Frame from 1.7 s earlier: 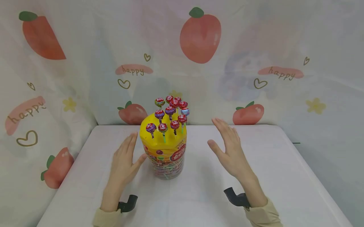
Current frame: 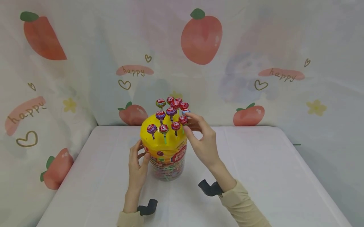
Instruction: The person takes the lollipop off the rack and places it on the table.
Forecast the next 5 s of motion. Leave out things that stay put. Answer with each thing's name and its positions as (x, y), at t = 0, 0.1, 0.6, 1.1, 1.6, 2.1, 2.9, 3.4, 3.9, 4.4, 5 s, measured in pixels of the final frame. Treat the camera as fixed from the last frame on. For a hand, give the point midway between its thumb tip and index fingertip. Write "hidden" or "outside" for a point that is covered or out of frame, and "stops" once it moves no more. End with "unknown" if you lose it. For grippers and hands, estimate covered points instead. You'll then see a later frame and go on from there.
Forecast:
red lollipop with green stick: (183, 120) (183, 120) (183, 120) (186, 117) (198, 119) (205, 130) (201, 136) (200, 142) (200, 146) stops
right hand: (191, 121) (190, 121) (190, 121) (193, 118) (206, 119) (211, 130) (208, 136) (206, 141) (207, 146) stops

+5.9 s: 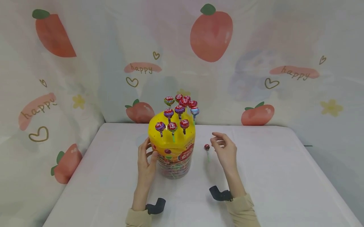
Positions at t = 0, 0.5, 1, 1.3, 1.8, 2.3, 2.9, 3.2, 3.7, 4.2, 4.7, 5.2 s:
dark red lollipop with yellow stick: (184, 124) (184, 124) (184, 124) (184, 124) (184, 124) (184, 124) (184, 124) (186, 121) (193, 121) (204, 127) (209, 132) (210, 137)
right hand: (218, 136) (219, 135) (207, 134) (203, 130) (195, 125) (192, 125) (192, 125) (194, 122) (201, 121) (210, 126) (216, 131) (217, 136)

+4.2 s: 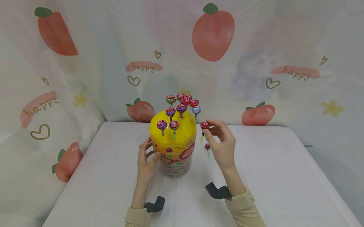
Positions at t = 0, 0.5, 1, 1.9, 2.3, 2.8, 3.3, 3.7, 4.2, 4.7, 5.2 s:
dark red lollipop with yellow stick: (205, 126) (210, 131) (211, 136) (213, 143) (213, 145) (213, 147) stops
right hand: (212, 125) (217, 130) (218, 135) (219, 141) (220, 143) (220, 145) (221, 146) (221, 146) (222, 144) (222, 136) (220, 127)

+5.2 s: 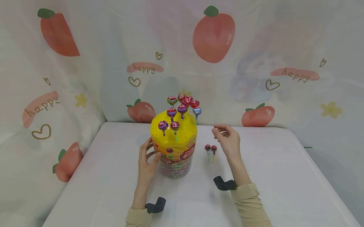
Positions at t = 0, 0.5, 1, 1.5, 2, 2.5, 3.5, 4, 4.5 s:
blue lollipop: (197, 112) (197, 112) (197, 112) (197, 111) (196, 110) (196, 111) (202, 108) (208, 114) (214, 124)
right hand: (220, 128) (218, 120) (211, 114) (205, 112) (203, 111) (204, 111) (208, 110) (214, 115) (220, 124)

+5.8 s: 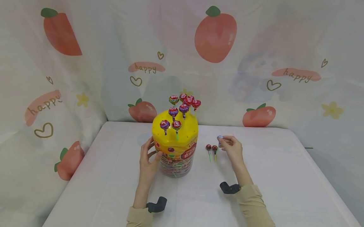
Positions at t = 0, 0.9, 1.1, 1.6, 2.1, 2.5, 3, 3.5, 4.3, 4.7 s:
blue lollipop: (220, 138) (220, 146) (220, 146) stops
right hand: (226, 137) (227, 144) (227, 146) (228, 148) (228, 148) (230, 148) (231, 143) (230, 132) (226, 117) (219, 110)

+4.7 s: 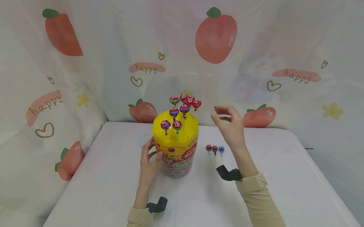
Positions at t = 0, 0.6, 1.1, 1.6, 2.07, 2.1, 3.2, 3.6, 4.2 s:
pink-red lollipop with yellow stick: (197, 104) (197, 104) (197, 104) (197, 103) (201, 101) (201, 101) (214, 117) (217, 124) (225, 133)
right hand: (219, 111) (207, 106) (203, 105) (204, 104) (207, 102) (208, 102) (220, 118) (224, 125) (231, 133)

